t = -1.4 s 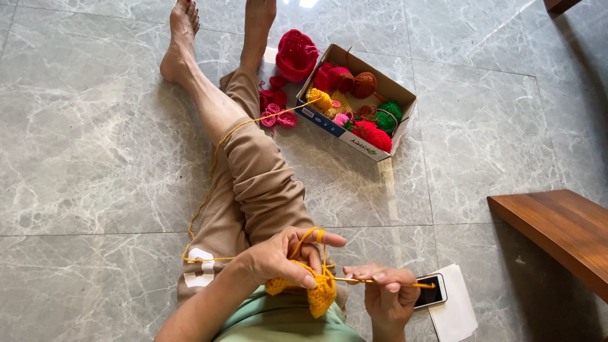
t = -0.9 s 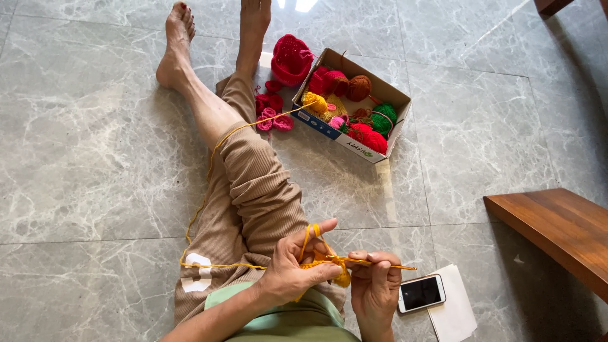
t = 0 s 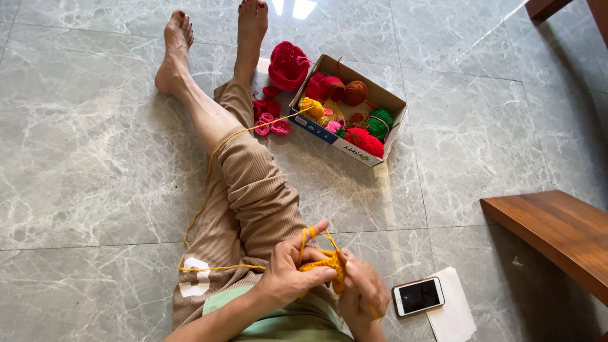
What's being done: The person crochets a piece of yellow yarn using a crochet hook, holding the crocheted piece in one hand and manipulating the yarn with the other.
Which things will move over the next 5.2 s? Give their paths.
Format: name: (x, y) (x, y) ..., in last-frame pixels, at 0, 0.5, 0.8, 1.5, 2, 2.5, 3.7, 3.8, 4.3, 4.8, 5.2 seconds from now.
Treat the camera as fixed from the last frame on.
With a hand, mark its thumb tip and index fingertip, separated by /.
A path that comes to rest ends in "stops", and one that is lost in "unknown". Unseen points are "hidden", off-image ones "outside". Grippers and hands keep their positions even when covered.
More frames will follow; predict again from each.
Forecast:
yellow crocheted piece: (326, 267) (329, 281) (331, 278) (321, 264) (330, 279) (330, 277) (326, 284) (326, 285) (314, 279) (321, 274) (330, 278)
orange crochet hook: (350, 270) (367, 254) (378, 268) (345, 276) (366, 263) (377, 284) (374, 292) (376, 292) (355, 304) (358, 285) (372, 300)
left hand: (330, 275)/(326, 225) (319, 275)/(329, 242) (316, 274)/(327, 238) (328, 270)/(325, 222) (319, 274)/(306, 267) (326, 270)/(314, 263) (327, 285)/(306, 262) (326, 284)/(306, 260) (325, 279)/(311, 257) (329, 286)/(335, 248) (323, 276)/(327, 262)
right hand: (348, 273)/(349, 268) (381, 254)/(366, 254) (385, 270)/(374, 266) (331, 271)/(340, 275) (381, 259)/(371, 258) (377, 288)/(371, 277) (375, 301)/(373, 288) (379, 304)/(375, 289) (343, 296)/(345, 284) (352, 298)/(350, 282) (372, 312)/(371, 293)

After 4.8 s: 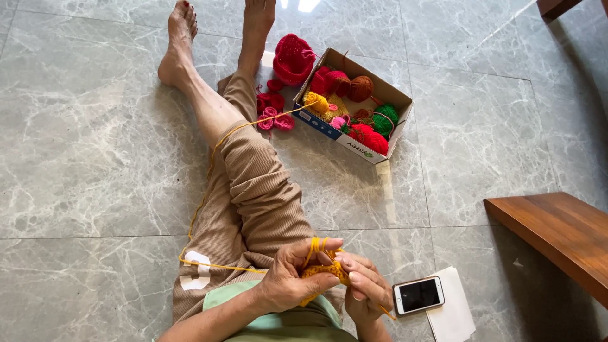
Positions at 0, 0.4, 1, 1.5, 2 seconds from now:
yellow crocheted piece: (324, 272) (333, 276) (339, 274) (330, 287) (344, 280)
orange crochet hook: (361, 284) (375, 300) (375, 275) (384, 286) (382, 266)
left hand: (332, 284)/(339, 246) (326, 274)/(330, 260) (330, 276)/(328, 268) (317, 230)/(317, 204) (345, 296)/(309, 198)
right hand: (355, 297)/(353, 280) (375, 312)/(374, 292) (384, 283)/(370, 270) (399, 276)/(387, 282) (402, 270)/(383, 261)

